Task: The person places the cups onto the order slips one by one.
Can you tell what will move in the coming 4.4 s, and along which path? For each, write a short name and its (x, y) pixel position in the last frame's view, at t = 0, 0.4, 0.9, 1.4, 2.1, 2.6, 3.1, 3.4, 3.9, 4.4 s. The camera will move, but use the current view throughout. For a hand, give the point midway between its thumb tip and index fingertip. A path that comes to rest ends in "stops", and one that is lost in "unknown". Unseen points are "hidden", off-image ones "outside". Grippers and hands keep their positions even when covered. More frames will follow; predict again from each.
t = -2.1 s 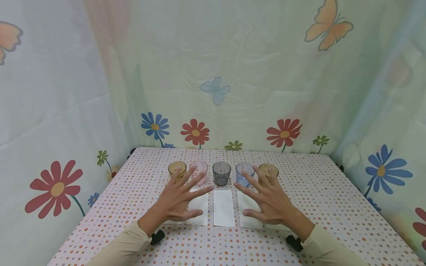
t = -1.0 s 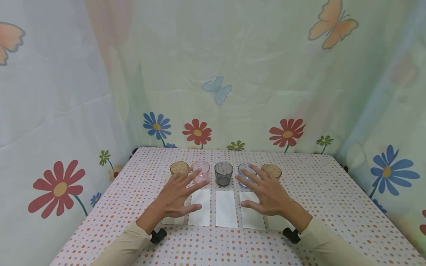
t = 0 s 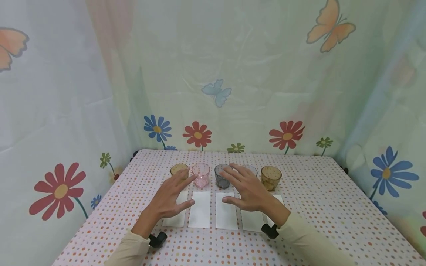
left hand: (204, 188) (196, 183) (190, 177) (185, 175) (182, 172) (178, 170) (175, 167) stops
right hand: (230, 186) (225, 183) (219, 182) (212, 182) (202, 177) (197, 174) (191, 175) (189, 172) stops

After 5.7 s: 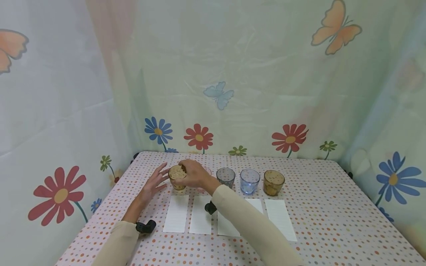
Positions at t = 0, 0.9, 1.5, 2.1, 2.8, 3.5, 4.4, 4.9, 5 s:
amber glass cup: (178, 177) (175, 187) (175, 197) (175, 203) stops
left hand: (174, 169) (172, 176) (173, 182) (175, 187) (178, 191) (188, 192) (191, 196) stops
right hand: (185, 174) (183, 183) (183, 192) (183, 200) (183, 193) (193, 175) (202, 168) (207, 170) (207, 170)

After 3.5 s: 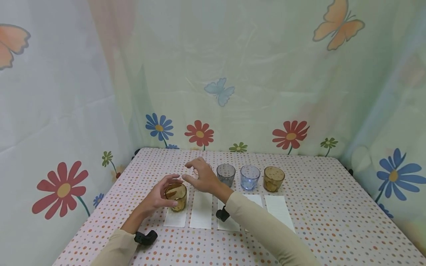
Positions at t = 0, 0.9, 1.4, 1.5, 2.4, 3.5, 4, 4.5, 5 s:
right hand: (193, 171) (203, 164) (207, 166) (207, 166) (209, 170) (209, 171) (208, 170) (207, 170) (207, 174)

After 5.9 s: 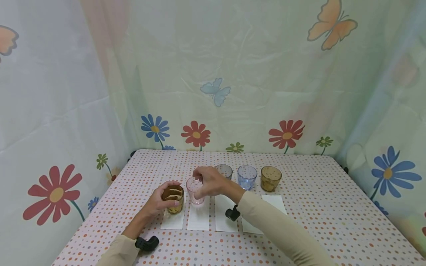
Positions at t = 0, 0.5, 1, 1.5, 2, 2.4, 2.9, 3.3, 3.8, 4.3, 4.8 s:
pink glass cup: (196, 191) (196, 198) stops
right hand: (203, 186) (205, 193) (205, 196) (205, 197) (205, 199) (205, 193) (206, 180) (210, 172) (219, 162) (223, 163) (226, 165)

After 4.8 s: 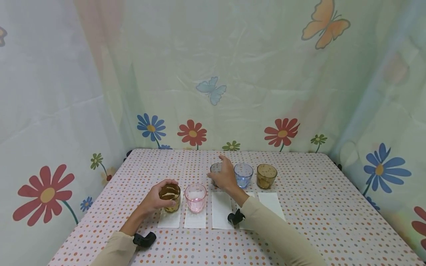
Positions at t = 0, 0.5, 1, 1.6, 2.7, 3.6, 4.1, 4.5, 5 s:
gray glass cup: (218, 175) (218, 175) (218, 175) (218, 176) (217, 175) (222, 179) (223, 183) (224, 186) (223, 190)
right hand: (223, 164) (225, 167) (225, 168) (225, 167) (224, 167) (228, 172) (229, 177) (230, 180) (229, 183)

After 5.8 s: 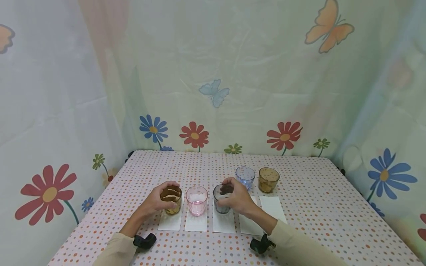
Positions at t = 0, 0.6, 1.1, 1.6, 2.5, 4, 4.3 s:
right hand: (229, 194) (228, 196) (229, 197) (228, 197) (226, 189) (248, 169) (248, 166)

